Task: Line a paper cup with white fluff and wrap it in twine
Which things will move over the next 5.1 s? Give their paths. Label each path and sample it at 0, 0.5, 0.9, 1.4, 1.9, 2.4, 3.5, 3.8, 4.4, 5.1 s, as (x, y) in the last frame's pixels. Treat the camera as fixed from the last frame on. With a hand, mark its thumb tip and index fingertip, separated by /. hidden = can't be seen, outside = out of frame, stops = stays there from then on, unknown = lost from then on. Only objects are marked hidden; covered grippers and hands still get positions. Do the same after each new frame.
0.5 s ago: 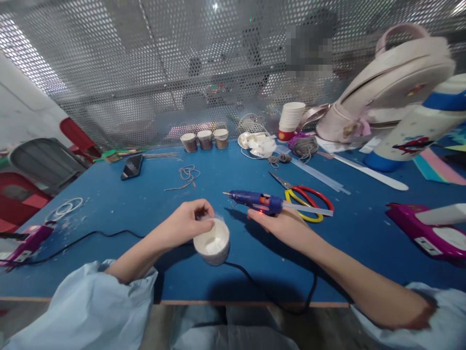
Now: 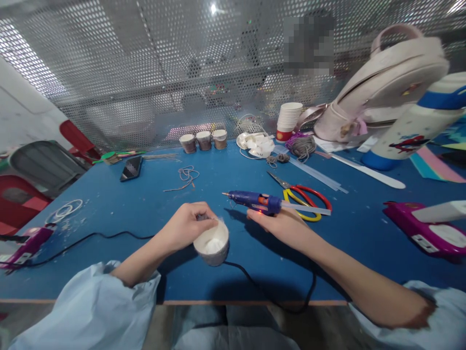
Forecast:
twine-wrapped paper cup with white fluff: (212, 241) (209, 244) (210, 243) (209, 245) (209, 246) (209, 247) (209, 250) (209, 250) (211, 251) (205, 255)
blue hot glue gun: (256, 202) (256, 203) (258, 203) (258, 204) (260, 203) (260, 204) (262, 205) (263, 205) (277, 236) (232, 268)
left hand: (218, 221)/(217, 227) (216, 231)/(220, 220) (208, 227)/(211, 224) (211, 223)/(208, 228) (213, 225)/(212, 225) (210, 227)/(209, 229) (201, 226)/(210, 229) (202, 225)/(218, 233) (212, 222)/(219, 227) (209, 226)/(217, 230)
right hand: (248, 210)/(248, 217) (249, 210)/(254, 220) (249, 210)/(265, 227) (248, 211)/(256, 221) (250, 210)/(257, 219) (250, 211)/(257, 219) (251, 213)/(256, 218) (252, 213)/(256, 217) (268, 247)/(267, 247) (252, 259)/(246, 263)

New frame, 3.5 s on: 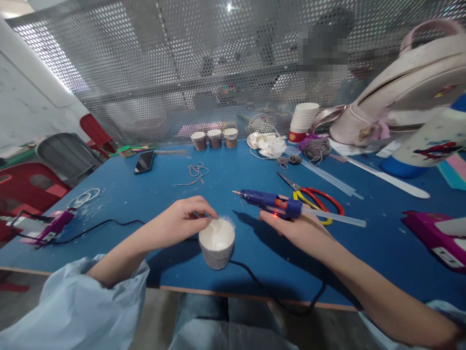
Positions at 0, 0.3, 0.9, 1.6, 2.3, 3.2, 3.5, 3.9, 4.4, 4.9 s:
twine-wrapped paper cup with white fluff: (217, 243) (217, 244) (219, 244) (212, 247) (209, 249) (211, 250) (212, 251) (212, 252) (222, 258) (223, 264)
blue hot glue gun: (272, 204) (272, 205) (286, 235) (239, 262) (223, 272) (219, 272) (219, 273) (251, 290) (246, 246) (243, 219)
left hand: (210, 220)/(218, 224) (212, 220)/(226, 228) (221, 217)/(227, 223) (217, 220)/(226, 226) (215, 223)/(225, 227) (216, 223)/(226, 228) (216, 223)/(226, 229) (215, 225)/(222, 228) (216, 227)/(226, 227) (210, 242)/(221, 240)
right hand: (260, 211)/(265, 216) (261, 212)/(264, 216) (276, 245)/(275, 244) (259, 255)/(253, 258) (251, 263)/(242, 276) (245, 267)/(237, 275) (248, 268)/(237, 278) (265, 281)/(262, 293) unknown

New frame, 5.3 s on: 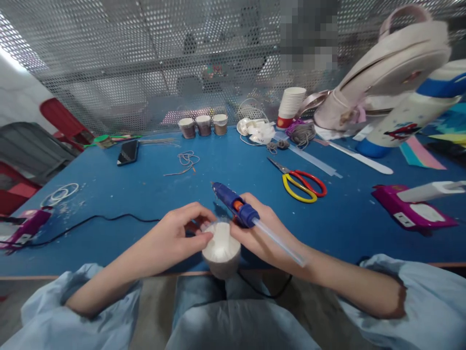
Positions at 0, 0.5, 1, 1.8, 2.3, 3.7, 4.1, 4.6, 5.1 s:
twine-wrapped paper cup with white fluff: (222, 250) (218, 252) (214, 253) (214, 258) (212, 259) (214, 256) (209, 227) (203, 200) (192, 199)
blue hot glue gun: (234, 204) (228, 213) (224, 220) (226, 223) (223, 227) (231, 219) (246, 177) (245, 186) (245, 186)
left hand: (211, 233)/(216, 228) (204, 230)/(207, 235) (205, 232)/(206, 232) (208, 239)/(211, 240) (209, 236)/(211, 239) (224, 284)/(212, 234) (207, 251)/(207, 208) (189, 216)/(205, 186) (179, 204)/(195, 182)
right hand: (235, 225)/(236, 216) (230, 232)/(231, 220) (231, 240)/(228, 226) (231, 240)/(227, 228) (229, 244)/(225, 233) (227, 234)/(231, 225) (239, 183)/(239, 189) (266, 201)/(259, 188) (304, 189)/(301, 185)

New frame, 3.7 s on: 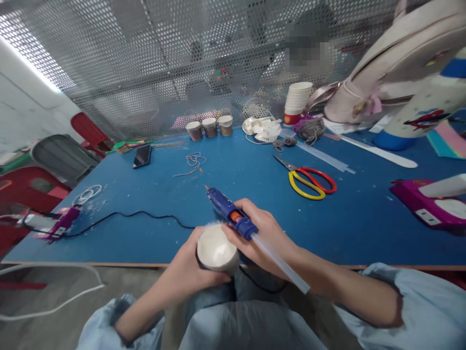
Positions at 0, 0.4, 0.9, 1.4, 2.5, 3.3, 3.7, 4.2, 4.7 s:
twine-wrapped paper cup with white fluff: (218, 250) (211, 223) (206, 197) (196, 196) (206, 198) stops
blue hot glue gun: (232, 214) (249, 175) (248, 184) stops
red and yellow scissors: (305, 179) (305, 179) (305, 179) (303, 180) (305, 177) (266, 183) (259, 181) (255, 187) (251, 187)
left hand: (226, 276)/(216, 230) (209, 244)/(211, 205) (195, 213)/(209, 185) (185, 202)/(200, 181) (214, 197)/(220, 196) (215, 197)/(220, 201) (215, 197)/(217, 202) stops
right hand: (228, 228)/(232, 219) (242, 181)/(242, 187) (269, 198)/(263, 186) (312, 187)/(309, 183) (293, 186)/(283, 168) (269, 184)/(256, 176) (262, 171)/(258, 174) (257, 181)/(252, 181) (257, 185)/(248, 181)

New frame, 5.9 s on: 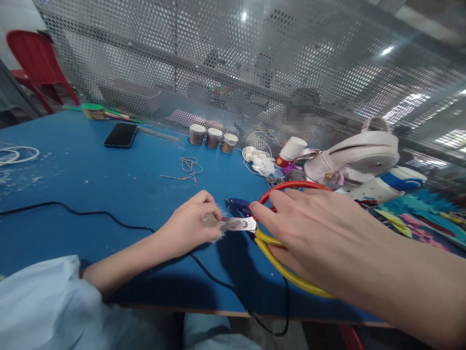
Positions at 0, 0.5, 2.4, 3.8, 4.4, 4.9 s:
twine-wrapped paper cup with white fluff: (211, 226) (209, 224) (195, 212) (195, 212) (200, 210) (207, 222)
red and yellow scissors: (274, 231) (273, 231) (337, 209) (275, 213) (284, 217) (284, 217)
left hand: (217, 225)/(221, 224) (215, 222)/(218, 227) (193, 169)/(191, 173) (62, 143)/(45, 128) (196, 230)/(196, 182) (215, 241)/(203, 204)
right hand: (272, 228)/(268, 223) (272, 228)/(268, 224) (316, 204)/(322, 189) (272, 217)/(274, 206) (308, 206)/(306, 199) (255, 235)/(250, 232)

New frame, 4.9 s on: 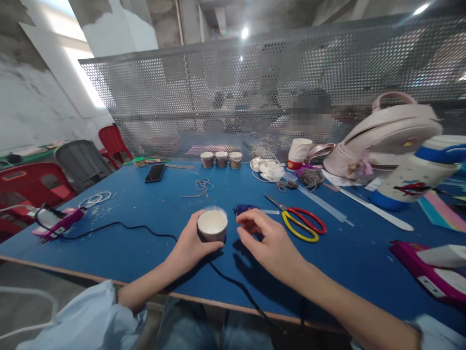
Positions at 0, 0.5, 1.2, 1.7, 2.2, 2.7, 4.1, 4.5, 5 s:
twine-wrapped paper cup with white fluff: (213, 227) (217, 242) (222, 249) (223, 252) (221, 245) (213, 241) (212, 243) (213, 242) (211, 238)
left hand: (222, 242)/(209, 212) (221, 260)/(213, 221) (224, 263)/(220, 233) (226, 267)/(223, 239) (222, 264)/(215, 228) (211, 260)/(215, 237) (198, 259)/(207, 258) (210, 258)/(208, 255) (208, 255)/(213, 255)
right hand: (242, 227)/(238, 224) (230, 220)/(228, 216) (231, 230)/(226, 234) (226, 233)/(228, 239) (227, 230)/(226, 226) (232, 242)/(219, 237) (220, 256)/(221, 264) (221, 260)/(222, 265) (226, 260)/(212, 248)

